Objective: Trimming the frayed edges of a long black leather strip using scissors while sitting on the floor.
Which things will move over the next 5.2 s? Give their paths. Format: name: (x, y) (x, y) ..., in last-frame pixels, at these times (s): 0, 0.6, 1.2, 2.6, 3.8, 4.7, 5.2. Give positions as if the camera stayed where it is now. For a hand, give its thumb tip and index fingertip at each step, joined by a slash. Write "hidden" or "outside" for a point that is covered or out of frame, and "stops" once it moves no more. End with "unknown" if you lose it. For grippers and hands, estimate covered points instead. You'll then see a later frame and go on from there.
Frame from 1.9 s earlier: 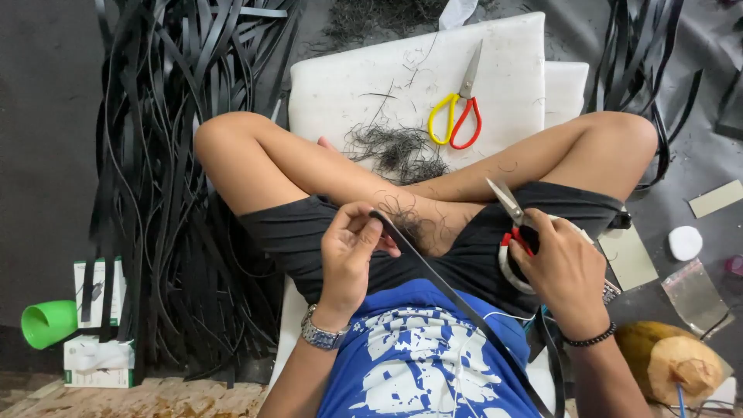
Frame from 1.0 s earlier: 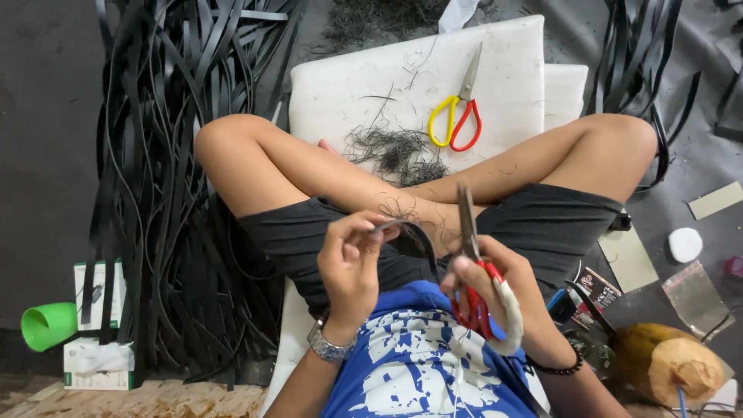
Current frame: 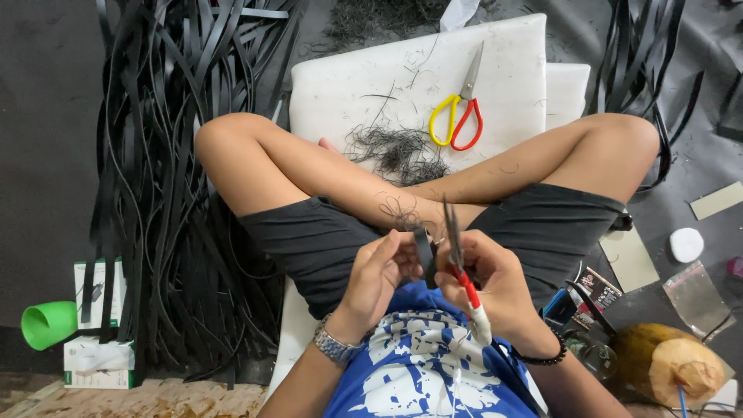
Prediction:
scissors with red, white-wrapped handles: (461, 273) (451, 279) (449, 283) (460, 275) (448, 285) (449, 283) (459, 285)
long black leather strip: (425, 253) (384, 192) (389, 196) (392, 194) (377, 181) (397, 178) (396, 187)
left hand: (397, 233)/(424, 240) (389, 240)/(377, 210) (406, 253)/(390, 222) (398, 231)/(389, 204) (402, 248)/(383, 223) (418, 261)/(400, 228) (413, 250)/(401, 217)
right hand: (437, 279)/(442, 252) (438, 285)/(438, 278) (441, 279)/(454, 288) (441, 289)/(449, 301) (463, 293)/(454, 300) (440, 277)/(454, 282) (436, 284)/(445, 292)

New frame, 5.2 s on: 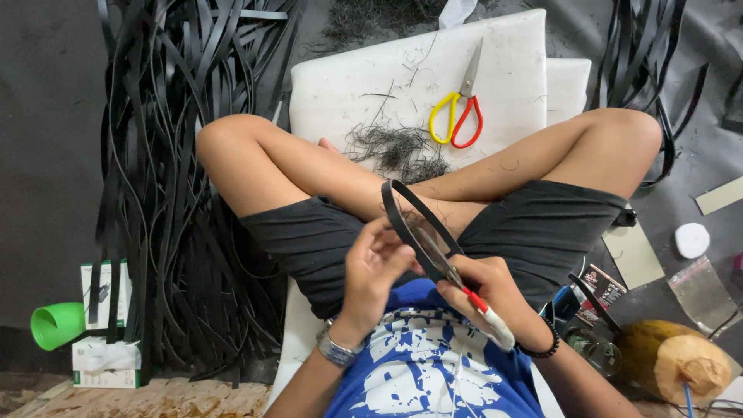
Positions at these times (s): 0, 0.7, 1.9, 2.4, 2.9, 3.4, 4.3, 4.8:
scissors with red, white-wrapped handles: (459, 283) (446, 281) (448, 276) (448, 275) (468, 277) (473, 282) (449, 275) (484, 280)
long black leather strip: (395, 187) (373, 178) (392, 175) (395, 176) (391, 188) (372, 182) (389, 188) (372, 186)
left hand: (412, 249)/(400, 216) (398, 240)/(382, 218) (414, 253)/(397, 217) (420, 257)/(400, 218) (419, 253)/(401, 218) (392, 225)/(379, 199) (410, 244)/(394, 214) (392, 227)/(377, 199)
right hand: (435, 283)/(444, 291) (429, 281)/(441, 277) (431, 283)/(448, 279) (430, 279)/(449, 278) (443, 271)/(450, 282) (451, 283)/(459, 278) (437, 280)/(453, 279) (465, 283)/(464, 292)

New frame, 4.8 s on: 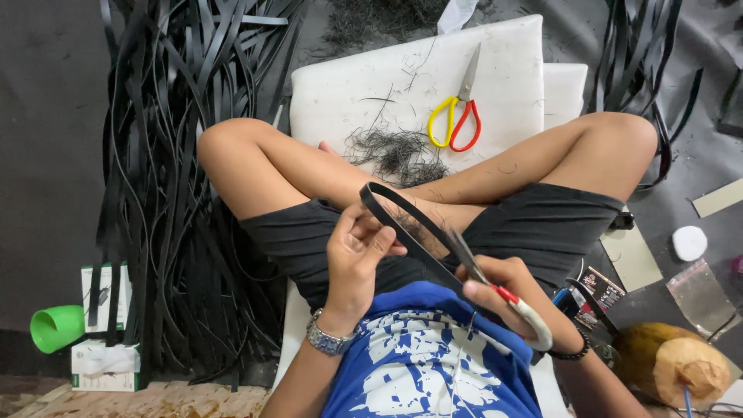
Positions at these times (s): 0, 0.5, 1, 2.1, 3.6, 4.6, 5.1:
scissors with red, white-wrapped handles: (483, 282) (476, 296) (469, 295) (486, 257) (519, 238) stops
long black leather strip: (371, 189) (379, 189) (389, 189) (376, 215) (432, 191) (290, 210) (121, 196)
left hand: (391, 230)/(377, 202) (380, 209)/(397, 215) (390, 221)/(399, 199) (380, 217)/(384, 220) (444, 256)/(442, 259) (98, 262)/(132, 268) outside/(7, 307)
right hand: (464, 285)/(463, 294) (454, 302)/(476, 314) (445, 296)/(459, 312) (457, 256)/(453, 243) (447, 235)/(433, 213) (474, 162)/(452, 137) unknown

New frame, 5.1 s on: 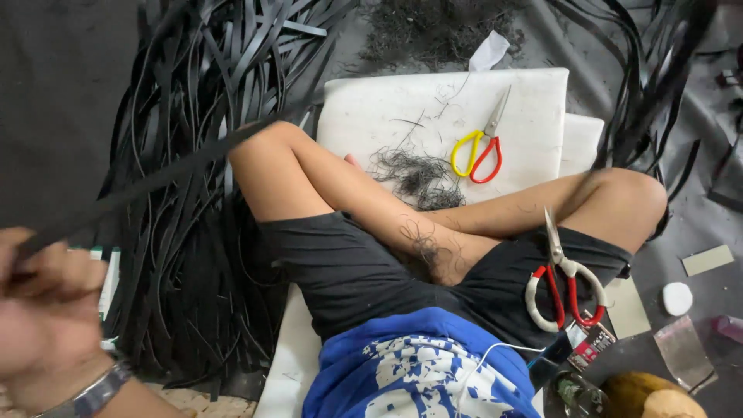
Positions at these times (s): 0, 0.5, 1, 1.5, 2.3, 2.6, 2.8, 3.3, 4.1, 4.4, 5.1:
scissors with red, white-wrapped handles: (560, 267) (560, 267) (563, 260) (552, 278) (481, 301) (484, 301) (485, 300) (486, 304) (496, 307) (495, 309) (484, 310)
long black leather strip: (163, 178) (373, 137) (406, 142) (403, 153) (402, 176) (401, 176) (401, 176) (414, 182) (421, 187) (400, 186) (383, 192)
left hand: (16, 251)/(28, 280) (355, 184)/(359, 187) (427, 230)/(419, 200) (431, 255)/(416, 216) (440, 271)/(421, 229) (439, 271)/(420, 229) (438, 271)/(418, 228) (448, 282)/(430, 239) (456, 289)/(439, 242) (422, 247)/(404, 205) (419, 255)/(389, 213)

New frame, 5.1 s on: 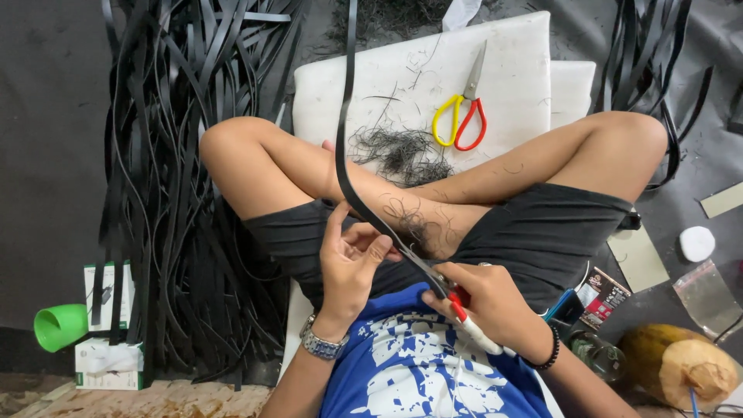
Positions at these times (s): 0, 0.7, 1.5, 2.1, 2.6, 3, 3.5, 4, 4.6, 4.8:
scissors with red, white-wrapped handles: (448, 290) (448, 289) (453, 288) (455, 284) (473, 281) (478, 286) (453, 285) (453, 285) (455, 281) (471, 274)
long black leather strip: (344, 180) (355, 186) (373, 190) (388, 198) (384, 200) (377, 200) (374, 204) (375, 205) (384, 207) (382, 206)
left hand: (387, 240)/(355, 201) (401, 251)/(372, 210) (414, 259)/(388, 216) (428, 267)/(404, 222) (423, 262)/(392, 218) (392, 228)/(377, 194) (405, 246)/(385, 218) (409, 250)/(393, 218) (417, 252)/(394, 211) (418, 252)/(392, 210)
right hand: (425, 296)/(439, 285) (428, 289)/(447, 291) (438, 285)/(454, 288) (438, 283)/(454, 284) (449, 275)/(459, 293) (450, 281)/(467, 298) (433, 289)/(453, 287) (438, 283)/(457, 289) (442, 284)/(459, 283) (451, 271)/(462, 280)

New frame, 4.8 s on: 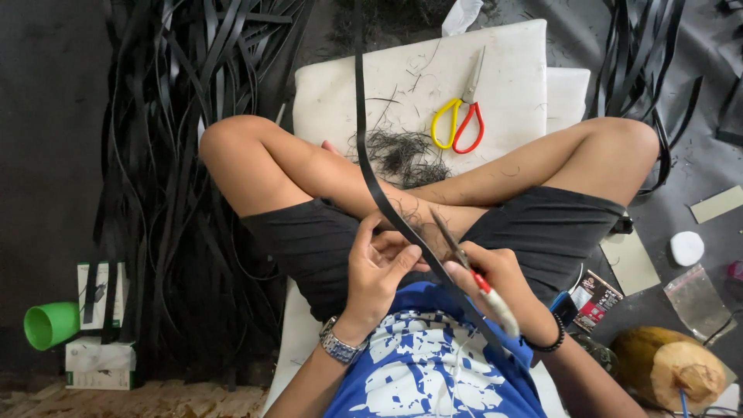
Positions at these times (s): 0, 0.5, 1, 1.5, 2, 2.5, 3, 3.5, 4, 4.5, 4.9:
scissors with red, white-wrapped handles: (470, 272) (497, 283) (467, 286) (461, 285) (459, 283) (474, 285) (467, 291) (459, 287) (458, 285) (457, 288) (473, 291)
long black leather strip: (383, 204) (393, 207) (395, 208) (390, 207) (395, 210) (399, 214) (383, 213) (384, 213) (396, 215) (394, 216) (402, 216)
left hand: (418, 249)/(393, 208) (412, 240)/(404, 209) (428, 251)/(416, 225) (422, 252)/(409, 219) (428, 259)/(412, 221) (417, 246)/(405, 216) (405, 241)/(383, 213) (411, 248)/(392, 220) (423, 258)/(407, 226) stops
right hand: (450, 269)/(461, 278) (471, 283)/(478, 297) (449, 286)/(462, 284) (451, 283)/(460, 285) (455, 284)/(456, 282) (453, 282)/(459, 290) (454, 293)/(459, 288) (474, 290)/(465, 301) (459, 279)/(464, 289) (450, 280)/(460, 286) (452, 288)/(462, 299)

